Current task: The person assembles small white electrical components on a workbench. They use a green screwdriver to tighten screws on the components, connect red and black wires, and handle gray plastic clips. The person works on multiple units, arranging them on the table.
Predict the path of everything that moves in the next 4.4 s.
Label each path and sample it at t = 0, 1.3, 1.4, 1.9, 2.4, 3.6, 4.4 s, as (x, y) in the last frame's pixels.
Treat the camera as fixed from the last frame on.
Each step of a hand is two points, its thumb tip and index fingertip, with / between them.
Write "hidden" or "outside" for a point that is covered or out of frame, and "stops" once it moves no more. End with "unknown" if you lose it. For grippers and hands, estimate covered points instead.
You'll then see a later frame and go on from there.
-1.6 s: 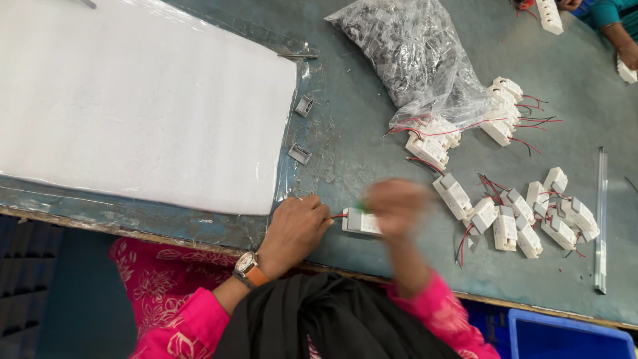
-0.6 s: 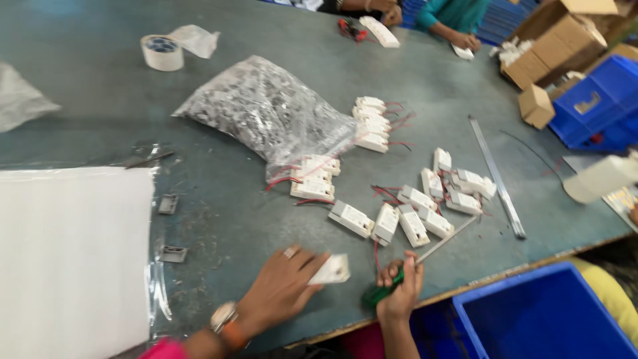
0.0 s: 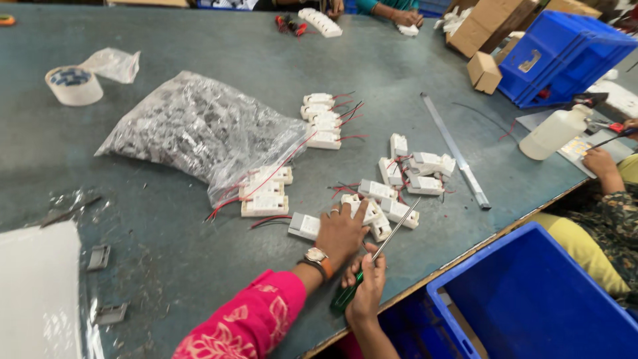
green-handled screwdriver: (374, 257) (130, 283) (68, 306) outside (1, 353) outside outside
white wired component: (363, 208) (387, 197) stops
white wired component: (265, 205) (265, 205) (275, 207) (225, 319) hidden (200, 324) (209, 332)
white wired component: (262, 189) (262, 189) (272, 190) (211, 296) hidden (209, 300) (209, 300)
white wired component: (271, 176) (277, 175) (281, 175) (229, 262) hidden (214, 270) (214, 270)
white wired component: (311, 228) (359, 228) stops
gray plastic clip: (111, 314) (111, 314) (111, 314) (111, 314) hidden outside (191, 338)
left hand: (367, 230)/(364, 199) (132, 261)/(166, 255) (48, 272)/(86, 257) outside (53, 292)/(41, 287) outside (189, 355)/outside
right hand: (370, 255)/(367, 246) (273, 194)/(277, 183) (273, 185)/(277, 173) (225, 285)/(224, 249) (187, 296)/(165, 287) outside/(218, 352) (211, 348)/(190, 323)

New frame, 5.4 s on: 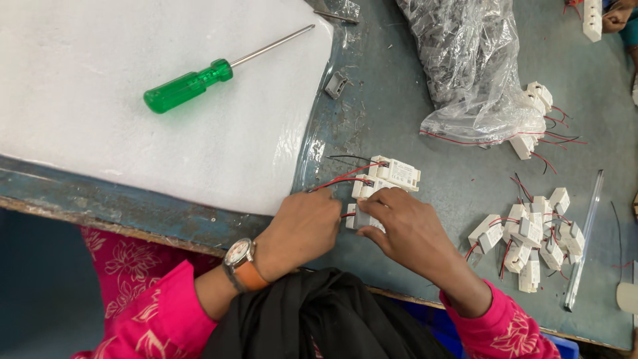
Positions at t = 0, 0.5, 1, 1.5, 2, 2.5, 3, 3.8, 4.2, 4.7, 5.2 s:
green-handled screwdriver: (227, 68) (227, 68) (227, 68) (343, 143) (568, 238) (505, 256) (365, 240) (448, 176) (424, 195) stops
white wired component: (371, 218) (375, 210) (361, 217) (399, 248) (399, 248) (395, 230) (408, 240) (483, 242) stops
gray plastic clip: (363, 216) (360, 209) (369, 224) (384, 248) (384, 248) (373, 222) (426, 222) (486, 223) stops
gray plastic clip: (337, 85) (337, 85) (337, 85) (337, 85) (337, 85) (337, 85) (337, 85) (372, 129) (374, 156) (377, 190) (368, 192)
left hand: (333, 220)/(328, 220) (340, 217)/(344, 207) (336, 212)/(343, 207) (319, 159)/(319, 132) (364, 224)/(362, 197) (334, 217)/(334, 216) (343, 246)/(346, 235) (373, 139)/(379, 127) (380, 175)/(373, 166) (349, 187)/(343, 179) (348, 190)/(342, 180)
right hand: (362, 234)/(364, 207) (356, 228)/(359, 200) (275, 69)/(241, 38) (368, 134)/(367, 129) (570, 242)/(520, 232) (477, 249)/(426, 241) (359, 249)/(362, 228) (409, 183)/(433, 152) (406, 202)/(427, 181) (367, 206)/(382, 175) (359, 207)/(366, 178)

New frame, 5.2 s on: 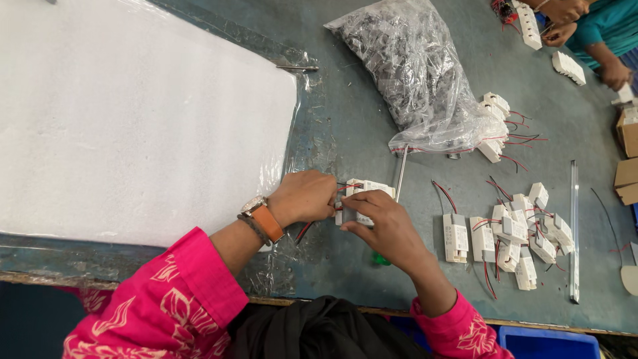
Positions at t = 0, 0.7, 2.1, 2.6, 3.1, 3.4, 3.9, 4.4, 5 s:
green-handled screwdriver: (397, 199) (397, 199) (424, 226) (363, 254) (449, 218) (383, 177) (396, 167) stops
white wired component: (357, 214) (363, 221) (353, 232) (368, 252) (402, 247) stops
white wired component: (371, 190) (371, 190) (371, 190) (371, 190) (379, 193) (369, 191) (360, 201) (350, 198) (347, 203)
gray plastic clip: (349, 213) (349, 218) (342, 230) (369, 237) (397, 245) stops
gray plastic clip: hidden hidden (403, 161) (403, 161) (403, 161) (403, 161) (394, 158) (381, 173) (348, 189)
left hand: (331, 215)/(325, 206) (328, 218)/(323, 211) (324, 227)/(322, 221) (335, 212)/(327, 207) (351, 199)/(360, 184) (342, 201)/(353, 191) (331, 191)/(337, 188) (326, 184)/(325, 182) (329, 188)/(316, 193)
right hand: (343, 229)/(345, 201) (374, 224)/(388, 200) (400, 215)/(383, 235) (351, 261)/(351, 251) (431, 210)/(438, 192) (391, 175)/(391, 168) (388, 161)/(393, 155) (380, 172)/(371, 167) (337, 204)/(336, 181)

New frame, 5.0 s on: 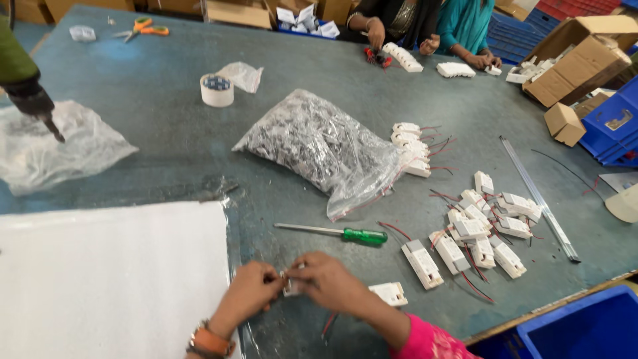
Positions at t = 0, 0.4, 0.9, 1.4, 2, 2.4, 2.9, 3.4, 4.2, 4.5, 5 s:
green-handled screwdriver: (334, 231) (334, 231) (334, 231) (334, 231) (334, 231) (334, 231) (334, 231) (334, 231) (344, 257) (406, 226) (342, 249)
white wired component: (301, 285) (307, 278) (304, 272) (318, 271) (312, 274) (313, 278) (312, 281) (319, 274) (318, 274) (326, 272) (315, 278)
gray plastic clip: (290, 275) (296, 266) (297, 257) (316, 261) (297, 278) (297, 284) (301, 281) (304, 283) (308, 282) (312, 282) (305, 285)
left hand: (285, 277)/(278, 287) (287, 280)/(284, 290) (287, 274)/(284, 282) (293, 277)/(294, 284) (292, 282)/(292, 289) (294, 283)/(290, 291) (292, 285)/(291, 292) (301, 282)/(290, 294) (293, 289)/(294, 292) stops
right hand: (294, 290)/(283, 271) (298, 283)/(288, 256) (295, 270)/(290, 252) (317, 275)/(309, 249) (309, 296)/(292, 268) (309, 299)/(292, 275) (309, 297)/(295, 279) (326, 261)/(318, 238) (340, 251)/(334, 262) (351, 234)/(346, 256) (339, 246)/(338, 269)

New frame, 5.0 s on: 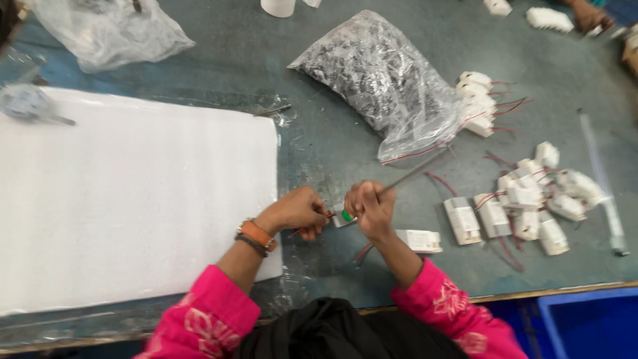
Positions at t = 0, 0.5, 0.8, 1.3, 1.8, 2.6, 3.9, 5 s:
green-handled screwdriver: (389, 186) (403, 256) (429, 241) (476, 273) (466, 272) (460, 249) (221, 118) (230, 127)
white wired component: (463, 220) (463, 220) (463, 220) (506, 212) (565, 208) (565, 208) hidden hidden
white wired component: (418, 241) (421, 240) (416, 238) (466, 216) (487, 207) (508, 204) (508, 204) hidden
white wired component: (349, 213) (365, 209) (411, 212) (467, 198) (487, 191) (506, 188) (506, 188) hidden
gray plastic clip: (401, 241) (403, 241) hidden hidden hidden (504, 200) hidden hidden
gray plastic clip: (340, 216) hidden hidden hidden hidden (503, 184) hidden hidden
clear bag of gray clips: (381, 83) (381, 83) (381, 83) (381, 83) (381, 83) (381, 83) (353, 61) (294, 91)
left hand: (326, 221)/(325, 224) (353, 227)/(358, 196) (412, 240)/(416, 206) (469, 246)/(489, 210) (486, 231)/(504, 201) (424, 221)/(430, 201) (223, 116)/(242, 128) (239, 125)/(246, 135)
right hand: (388, 182)/(380, 205) (400, 261)/(402, 239) (433, 254)/(436, 237) (482, 258)/(493, 247) (459, 258)/(468, 258) (451, 241)/(462, 233) (300, 54)/(309, 34) (489, 78)/(505, 71)

